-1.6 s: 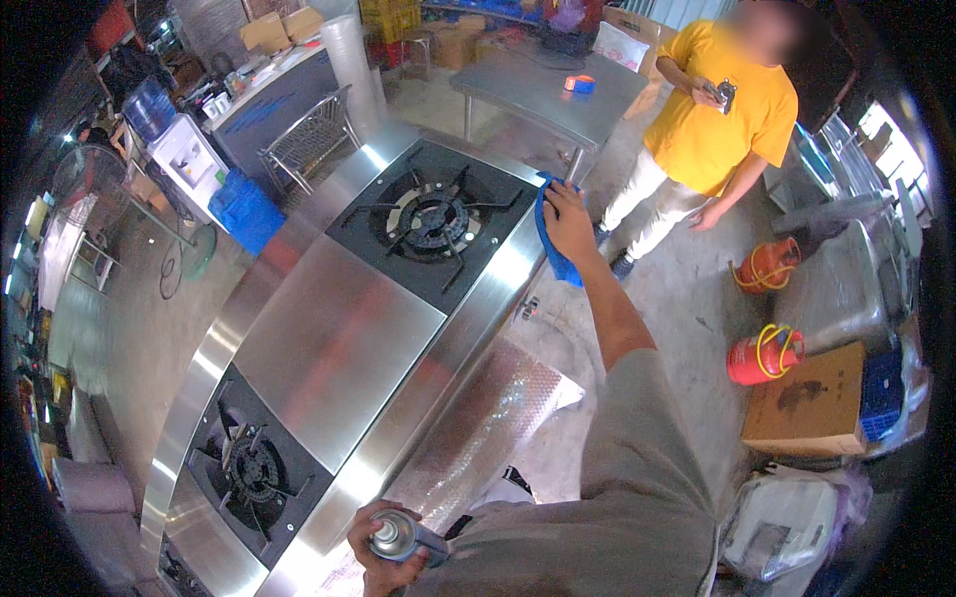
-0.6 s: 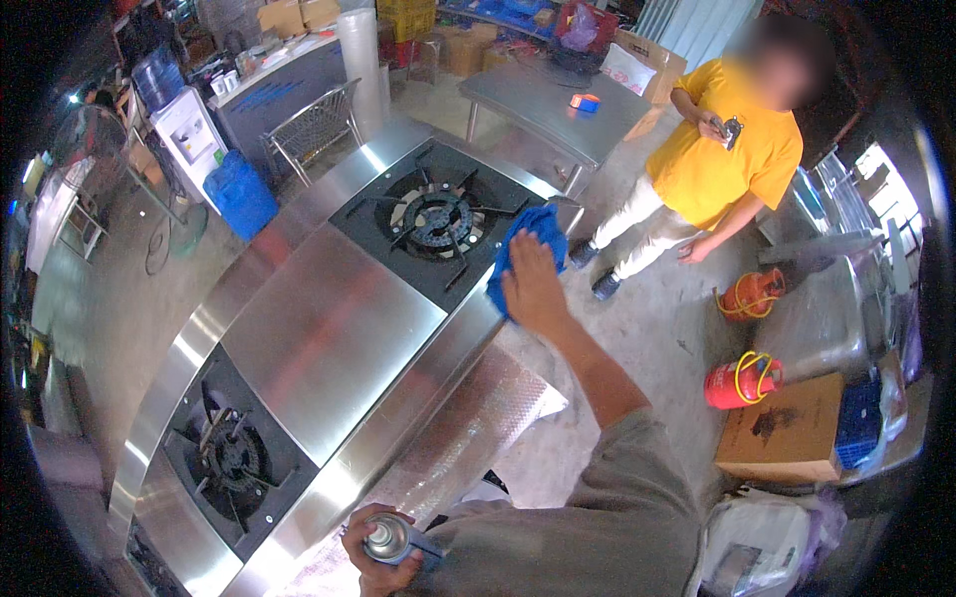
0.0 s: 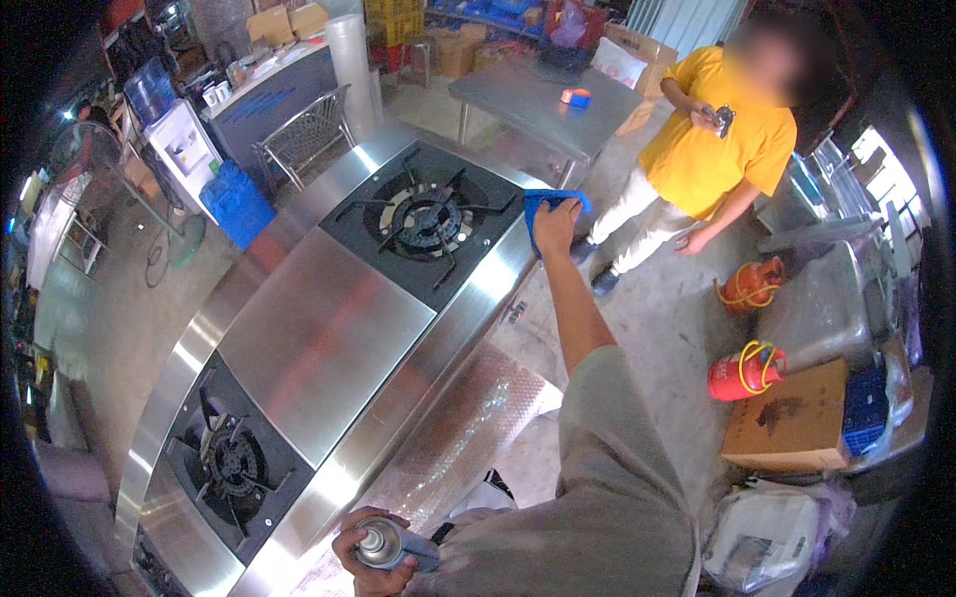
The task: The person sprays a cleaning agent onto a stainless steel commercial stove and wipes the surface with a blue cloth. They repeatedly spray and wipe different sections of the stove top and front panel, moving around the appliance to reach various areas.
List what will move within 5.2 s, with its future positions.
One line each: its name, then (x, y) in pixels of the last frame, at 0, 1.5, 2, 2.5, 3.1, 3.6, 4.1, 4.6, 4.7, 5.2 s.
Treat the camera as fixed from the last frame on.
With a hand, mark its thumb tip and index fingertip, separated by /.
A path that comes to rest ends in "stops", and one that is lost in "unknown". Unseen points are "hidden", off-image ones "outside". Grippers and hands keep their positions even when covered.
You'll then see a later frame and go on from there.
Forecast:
blue cloth: (551, 213) (413, 391) (352, 456) (325, 490) (265, 563) (251, 587) (248, 593) outside outside outside
aerosol spray can: (393, 546) (390, 558) (388, 593) outside outside outside outside outside outside hidden
left hand: (420, 560)/(357, 527) (427, 568)/(368, 546) outside/(369, 586) outside outside outside outside outside outside unknown
right hand: (531, 210)/(565, 200) (416, 390)/(413, 364) (368, 476)/(353, 447) (329, 517)/(316, 493) (281, 568)/(264, 551) (280, 591)/(261, 578) outside/(252, 591) outside outside outside

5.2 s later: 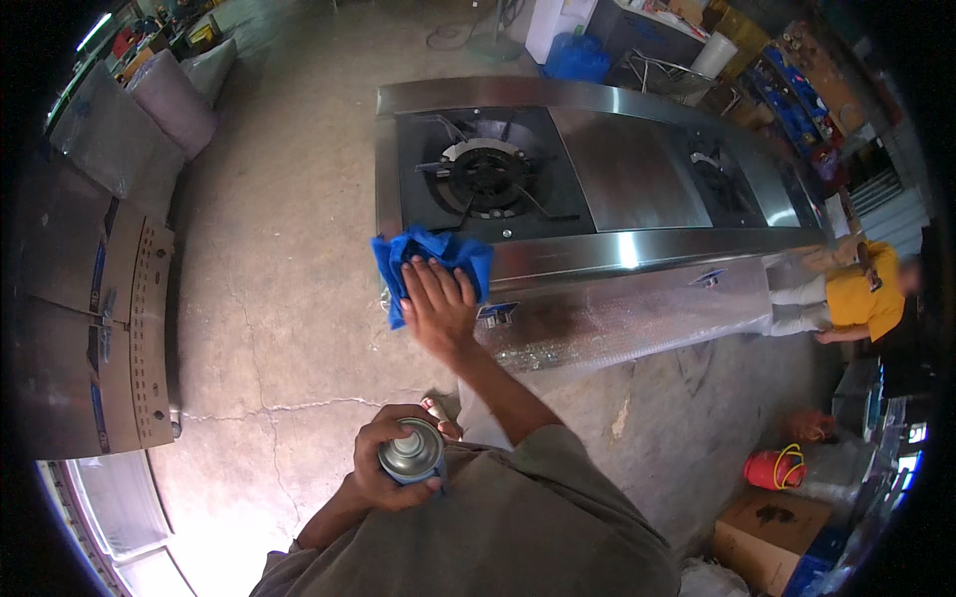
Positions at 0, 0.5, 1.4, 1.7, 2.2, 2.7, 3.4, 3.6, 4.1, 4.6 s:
blue cloth: (432, 272) (419, 270) (730, 238) (779, 238) (799, 238) (755, 167) (775, 227) (748, 159) (733, 148) (737, 157)
aerosol spray can: (414, 454) (394, 467) (638, 396) (737, 340) (777, 300) (789, 282) (805, 281) (801, 280) (793, 281) (783, 281)
left hand: (440, 481)/(408, 426) (422, 490)/(381, 441) (638, 420)/(637, 360) (738, 356)/(731, 308) (778, 320)/(773, 275) (792, 301)/(788, 266) (808, 295)/(802, 266) (804, 294)/(800, 267) (800, 298)/(796, 268) (790, 299)/(788, 265)
right hand: (416, 299)/(421, 269) (395, 294)/(403, 264) (735, 234)/(749, 239) (785, 233)/(795, 243) (791, 237)/(798, 234) (754, 171)/(752, 158) (766, 224)/(762, 202) (743, 164)/(742, 148) (729, 153)/(723, 138) (735, 168)/(726, 153)

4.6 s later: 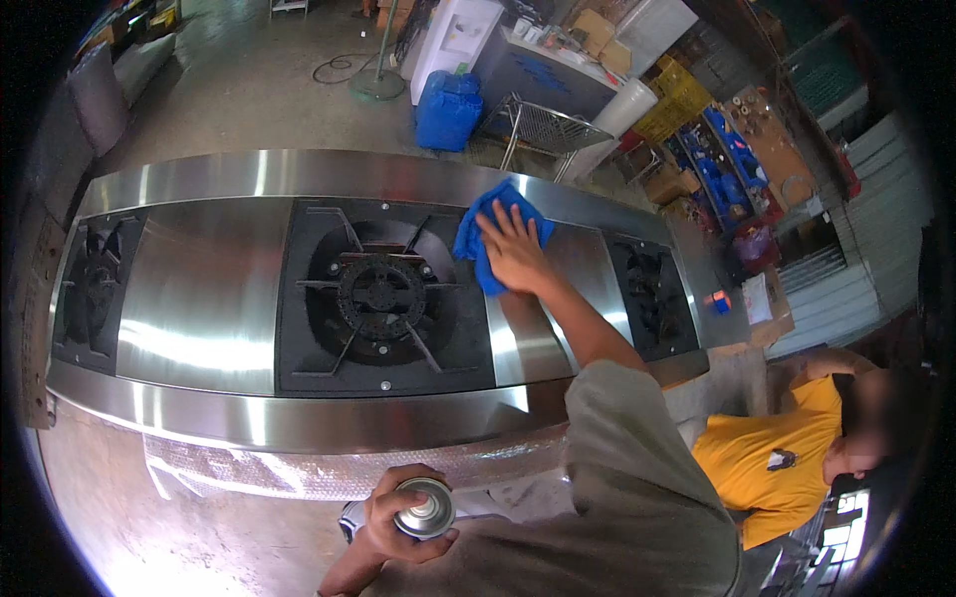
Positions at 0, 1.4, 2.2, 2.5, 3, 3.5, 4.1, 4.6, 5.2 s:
blue cloth: (502, 234) (559, 300) (261, 243) (258, 254) (205, 234) (159, 400) (174, 389) (221, 437) (213, 576)
aerosol spray can: (424, 509) (506, 535) outside (171, 556) (134, 528) (145, 591) (122, 546) (79, 457) (90, 454)
left hand: (461, 531)/(426, 492) (530, 537)/(509, 512) outside/(192, 585) (201, 574)/(151, 540) (141, 540)/(110, 490) (147, 595)/(122, 550) (126, 549)/(100, 514) (84, 452)/(67, 426) (91, 444)/(77, 418)
right hand: (489, 254)/(484, 228) (559, 310)/(561, 278) (228, 258)/(251, 224) (227, 255)/(247, 218) (169, 247)/(192, 215) (133, 402)/(145, 375) (161, 385)/(212, 397) (234, 461)/(237, 440) (229, 586)/(218, 568)

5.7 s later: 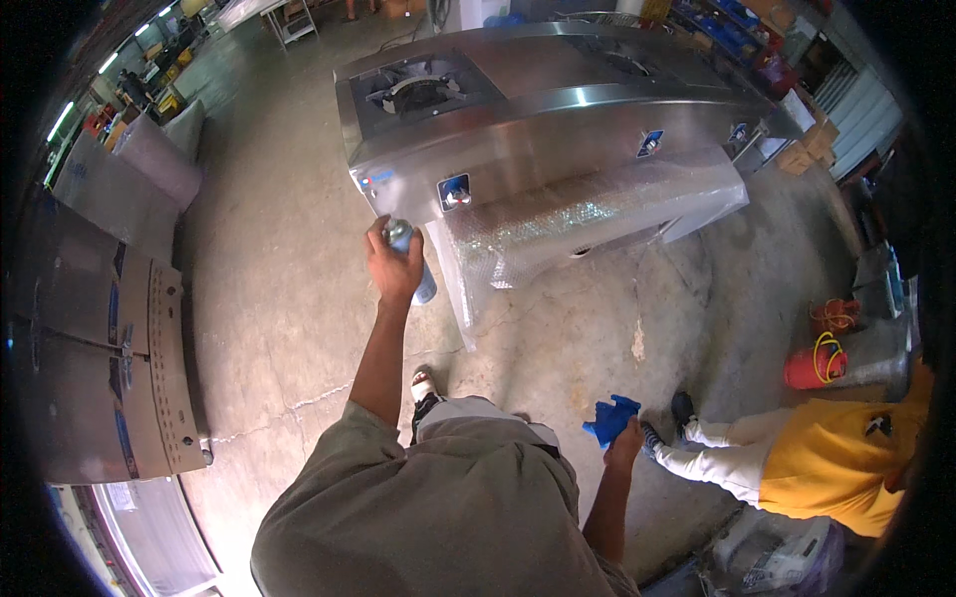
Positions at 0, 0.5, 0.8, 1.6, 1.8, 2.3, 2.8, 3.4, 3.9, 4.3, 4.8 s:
blue cloth: (611, 421) (596, 436) (591, 437) (641, 477) (634, 433) (465, 183) (429, 160) (410, 168) (403, 219) (386, 219) (403, 219)
aerosol spray can: (409, 260) (422, 243) (447, 266) (508, 244) (541, 249) (384, 364) (309, 339) (310, 345) (311, 355) stops
left hand: (416, 236)/(386, 220) (431, 217)/(399, 199) (456, 240)/(430, 221) (515, 221)/(486, 202) (547, 234)/(523, 211) (393, 363)/(368, 334) (323, 355)/(301, 320) stops
right hand: (633, 411)/(619, 405) (619, 425)/(604, 418) (615, 432)/(600, 420) (660, 472)/(647, 463) (653, 432)/(642, 423) (471, 186)/(474, 166) (401, 161)/(445, 156) (384, 173)/(424, 166) (392, 203)/(426, 211) (362, 218)/(402, 214) (383, 213)/(420, 215)

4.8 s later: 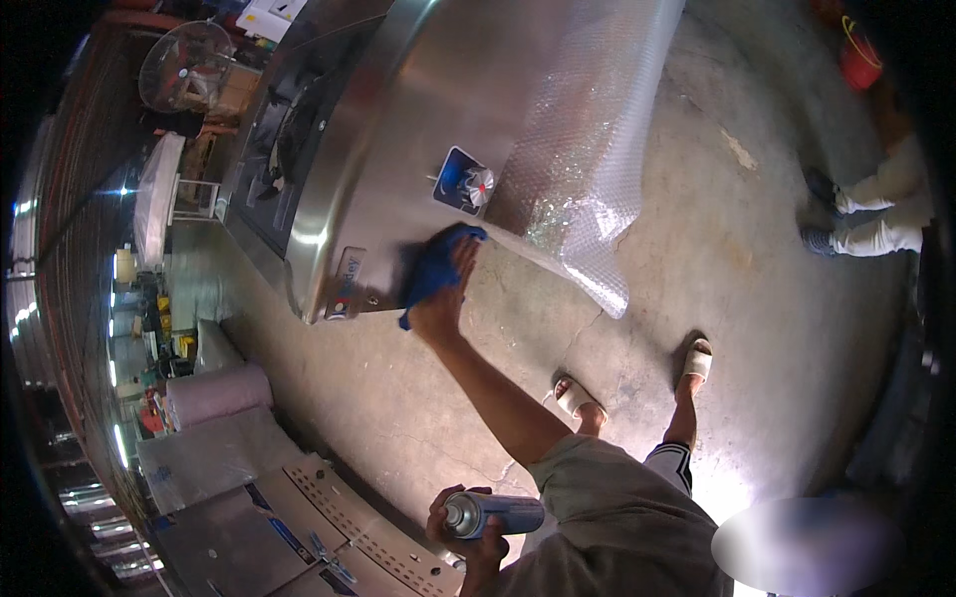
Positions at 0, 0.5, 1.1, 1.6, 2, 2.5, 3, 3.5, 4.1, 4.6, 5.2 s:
blue cloth: (439, 269) (433, 305) (412, 255) (433, 125) (410, 199) (417, 286) (408, 230) (418, 233) (400, 249) (424, 241) (415, 221)
aerosol spray can: (493, 515) (473, 519) (446, 522) (435, 518) (463, 514) (572, 440) (579, 408) (582, 408) (580, 404) (586, 402) (587, 398)
left hand: (500, 515)/(440, 505) (474, 519)/(418, 511) (440, 521)/(387, 519) (439, 522)/(384, 509) (474, 520)/(400, 514) (578, 447)/(526, 452) (588, 402)/(550, 413) (601, 394)/(568, 411) (602, 393)/(568, 403) (607, 391)/(578, 402) (605, 389)/(577, 398)
right hand: (413, 285)/(452, 246) (420, 304)/(453, 275) (381, 287)/(403, 220) (410, 144)/(447, 96) (375, 253)/(395, 189) (403, 325)/(387, 278) (372, 284)/(362, 242) (392, 252)/(379, 216) (388, 268)/(370, 221) (408, 255)/(388, 223) (400, 243)/(389, 191)

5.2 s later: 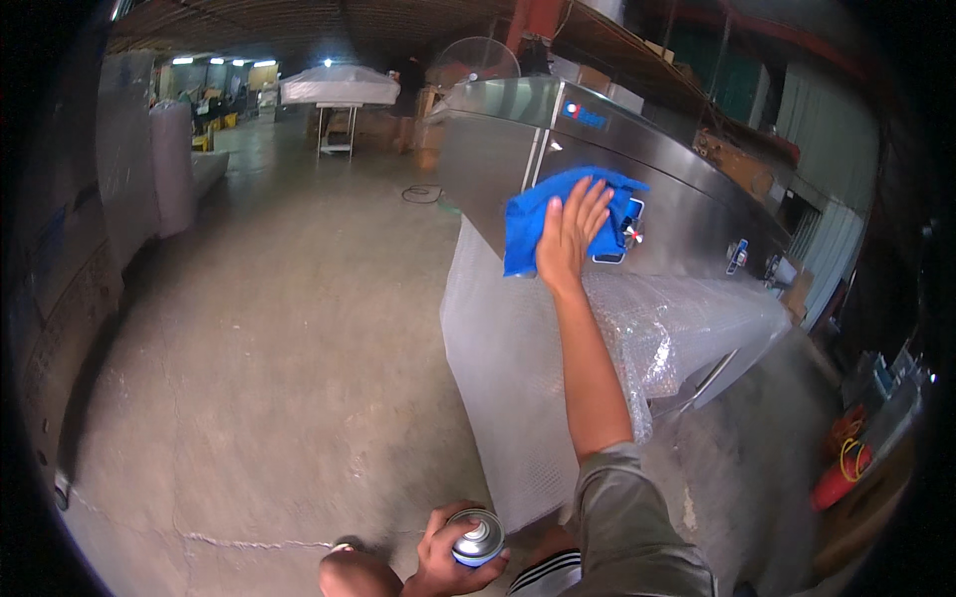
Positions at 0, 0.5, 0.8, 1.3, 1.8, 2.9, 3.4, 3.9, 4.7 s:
blue cloth: (568, 218) (550, 268) (569, 256) (752, 449) (780, 477) (733, 322) (682, 254) (706, 254) (687, 246)
aerosol spray can: (476, 539) (468, 522) (467, 516) (673, 275) (727, 280) (736, 351) (711, 437) (714, 402) (664, 274)
left hand: (502, 550)/(476, 520) (500, 531)/(466, 503) (491, 521)/(463, 488) (682, 273)/(656, 221) (727, 266)/(705, 239) (728, 353)/(708, 301) (704, 435)/(659, 373) (726, 397)/(651, 340) (670, 290)/(616, 184)
right hand: (548, 209)/(585, 186) (542, 247)/(579, 233) (572, 239)/(600, 242) (770, 439)/(755, 438) (795, 465)/(780, 462) (741, 318)/(733, 310) (682, 238)/(686, 244) (701, 239)/(708, 249) (674, 232)/(695, 236)

